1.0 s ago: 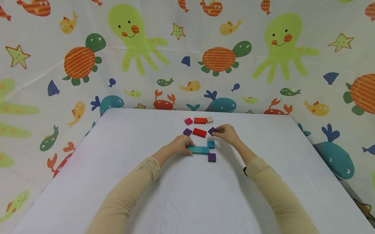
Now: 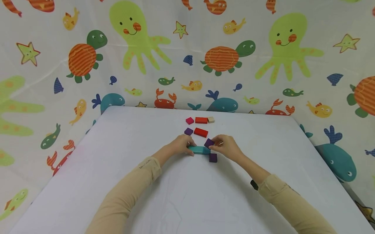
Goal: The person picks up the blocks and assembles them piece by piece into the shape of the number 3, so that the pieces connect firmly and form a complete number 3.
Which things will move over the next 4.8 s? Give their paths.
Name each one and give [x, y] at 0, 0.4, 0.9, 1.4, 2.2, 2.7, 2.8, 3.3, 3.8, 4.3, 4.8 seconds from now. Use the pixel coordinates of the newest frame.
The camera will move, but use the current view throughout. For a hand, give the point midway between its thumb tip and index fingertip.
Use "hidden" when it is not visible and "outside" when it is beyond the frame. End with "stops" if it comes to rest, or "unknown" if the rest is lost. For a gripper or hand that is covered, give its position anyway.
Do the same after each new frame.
purple square block: [209, 144] [210, 151] [212, 160] [212, 166] stops
right hand: [207, 145] [208, 153] [210, 161] [211, 168] [211, 168] [212, 169] [212, 169] [213, 167] [214, 152] [215, 142] [212, 139]

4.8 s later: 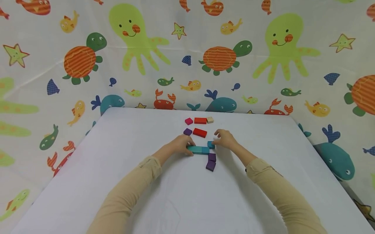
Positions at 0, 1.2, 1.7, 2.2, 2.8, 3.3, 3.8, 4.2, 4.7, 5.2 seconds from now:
left hand: [192, 151] [187, 138] [183, 133] stops
right hand: [210, 139] [200, 132] stops

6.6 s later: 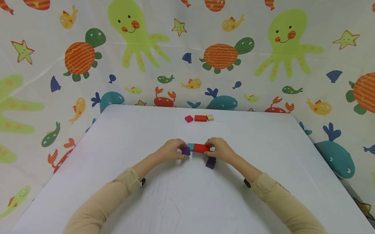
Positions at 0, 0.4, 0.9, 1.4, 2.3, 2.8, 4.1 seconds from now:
purple square block: [186, 151] [184, 157] [182, 163] stops
red rectangular block: [202, 148] [198, 156] [196, 166] [196, 168] stops
left hand: [183, 153] [181, 159] [179, 165] [180, 166] [182, 166] [183, 166] [182, 159]
right hand: [201, 150] [198, 158] [196, 168] [196, 170] [197, 171] [197, 171] [197, 164]

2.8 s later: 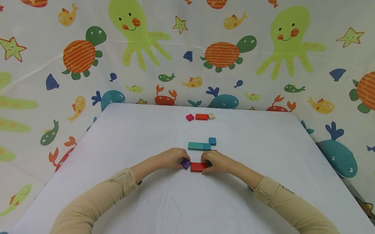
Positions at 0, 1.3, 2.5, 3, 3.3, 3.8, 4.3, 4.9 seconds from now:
left hand: [184, 165] [183, 158] [189, 144] [190, 146] stops
right hand: [198, 170] [198, 163] [206, 140] [213, 124] [211, 120] [209, 117] stops

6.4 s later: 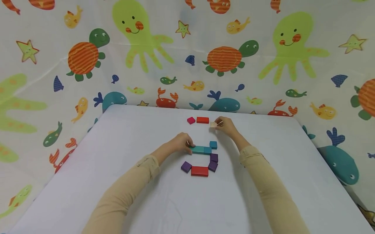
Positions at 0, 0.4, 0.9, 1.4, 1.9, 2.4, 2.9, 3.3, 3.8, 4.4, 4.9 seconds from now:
natural wood square block: [213, 125] [213, 129] [212, 134] [212, 136] stops
left hand: [190, 150] [191, 150] [191, 150] [190, 151] [191, 150] [191, 150] [190, 150] [190, 150] [191, 150] [192, 150] [192, 142]
right hand: [212, 125] [212, 129] [211, 133] [210, 136] [211, 137] [210, 137] [210, 136] [210, 136] [210, 135] [209, 131] [209, 130]

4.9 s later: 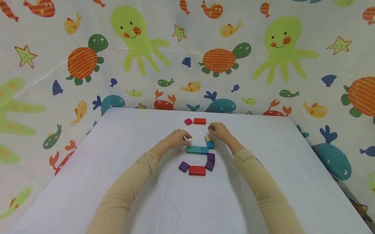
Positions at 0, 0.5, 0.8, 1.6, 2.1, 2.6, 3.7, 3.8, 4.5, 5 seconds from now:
pink square block: [188, 122] [188, 122] [188, 122] [188, 122] [189, 122] [190, 122] [183, 128] [182, 129] [178, 133] [178, 135]
red rectangular block: [200, 121] [200, 121] [200, 121] [200, 121] [200, 120] [199, 122] [197, 129] [196, 130] [196, 133] [195, 135]
left hand: [189, 142] [186, 129] [183, 125] [186, 120] [188, 121] [187, 123] [182, 129] [181, 130] [177, 134] [177, 136]
right hand: [206, 130] [204, 126] [203, 124] [200, 120] [198, 121] [199, 123] [196, 131] [197, 131] [195, 134] [195, 136]

